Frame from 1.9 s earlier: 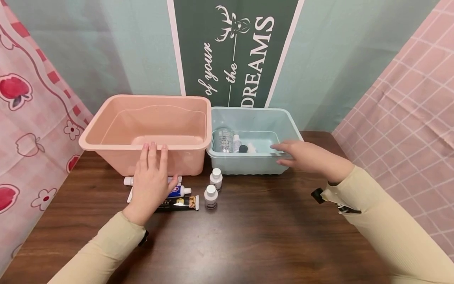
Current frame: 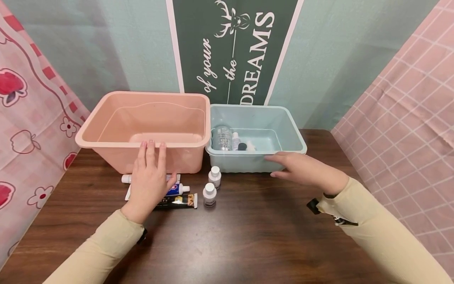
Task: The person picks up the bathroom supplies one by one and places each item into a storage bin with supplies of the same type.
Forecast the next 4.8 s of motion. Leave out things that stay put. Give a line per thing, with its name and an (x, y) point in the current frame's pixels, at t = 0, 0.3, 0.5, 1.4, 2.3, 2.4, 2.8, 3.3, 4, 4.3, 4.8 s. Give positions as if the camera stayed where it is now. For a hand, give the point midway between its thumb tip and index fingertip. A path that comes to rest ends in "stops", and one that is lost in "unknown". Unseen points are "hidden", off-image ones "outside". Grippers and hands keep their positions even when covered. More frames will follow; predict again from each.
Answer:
right hand: (274, 168) (269, 173) (267, 176) (258, 186) (244, 192) (243, 193) (236, 194) (225, 193) (212, 198) (211, 201) (213, 203)

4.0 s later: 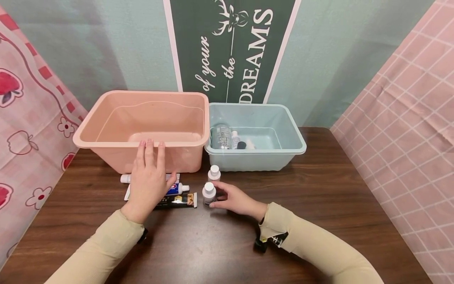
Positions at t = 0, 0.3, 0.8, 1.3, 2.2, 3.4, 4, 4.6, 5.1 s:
small white pill bottle: (209, 193) (209, 197) (211, 197) (221, 193) (231, 194) (253, 186) (258, 184) (261, 182) (264, 179)
right hand: (212, 197) (211, 201) (212, 202) (223, 198) (238, 195) (261, 188) (266, 186) (269, 184) (273, 181)

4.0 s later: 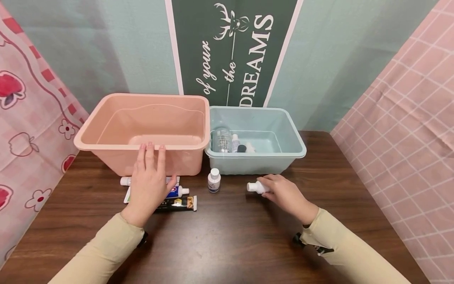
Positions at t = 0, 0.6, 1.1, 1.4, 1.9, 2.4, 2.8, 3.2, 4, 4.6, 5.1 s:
small white pill bottle: (258, 187) (261, 185) (264, 182) (267, 180) (269, 178) (270, 177) (270, 177) (271, 176) (272, 173) (273, 172) (273, 170)
right hand: (266, 189) (269, 187) (273, 184) (275, 182) (277, 180) unknown

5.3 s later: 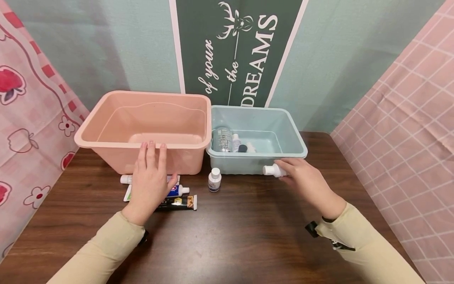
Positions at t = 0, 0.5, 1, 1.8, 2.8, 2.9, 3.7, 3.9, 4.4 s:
small white pill bottle: (275, 170) (277, 167) (281, 161) (287, 151) (287, 143) (285, 141) (273, 130) stops
right hand: (284, 172) (286, 169) (292, 163) (294, 154) (295, 145) (293, 143) (281, 132) (282, 132) (279, 131)

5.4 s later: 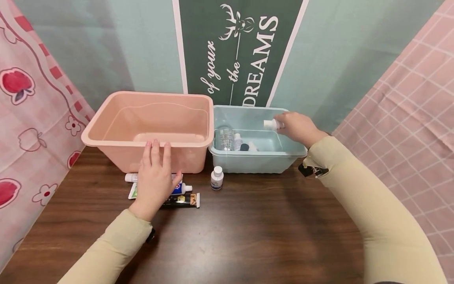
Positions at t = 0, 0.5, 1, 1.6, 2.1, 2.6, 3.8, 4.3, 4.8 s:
small white pill bottle: (274, 125) (272, 121) (272, 121) (269, 117) (269, 117) (268, 117) (258, 138) stops
right hand: (282, 127) (281, 124) (280, 123) (278, 120) (277, 119) (277, 118) (279, 122) (281, 129) (284, 135)

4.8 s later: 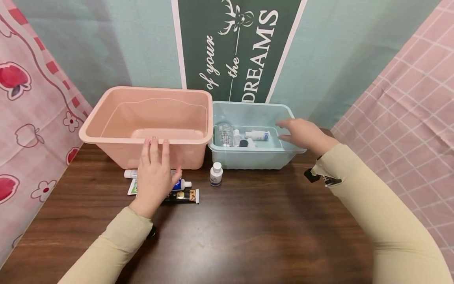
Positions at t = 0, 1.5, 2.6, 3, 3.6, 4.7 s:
right hand: (284, 131) (286, 153) (280, 165) (275, 169) (262, 170) (243, 174)

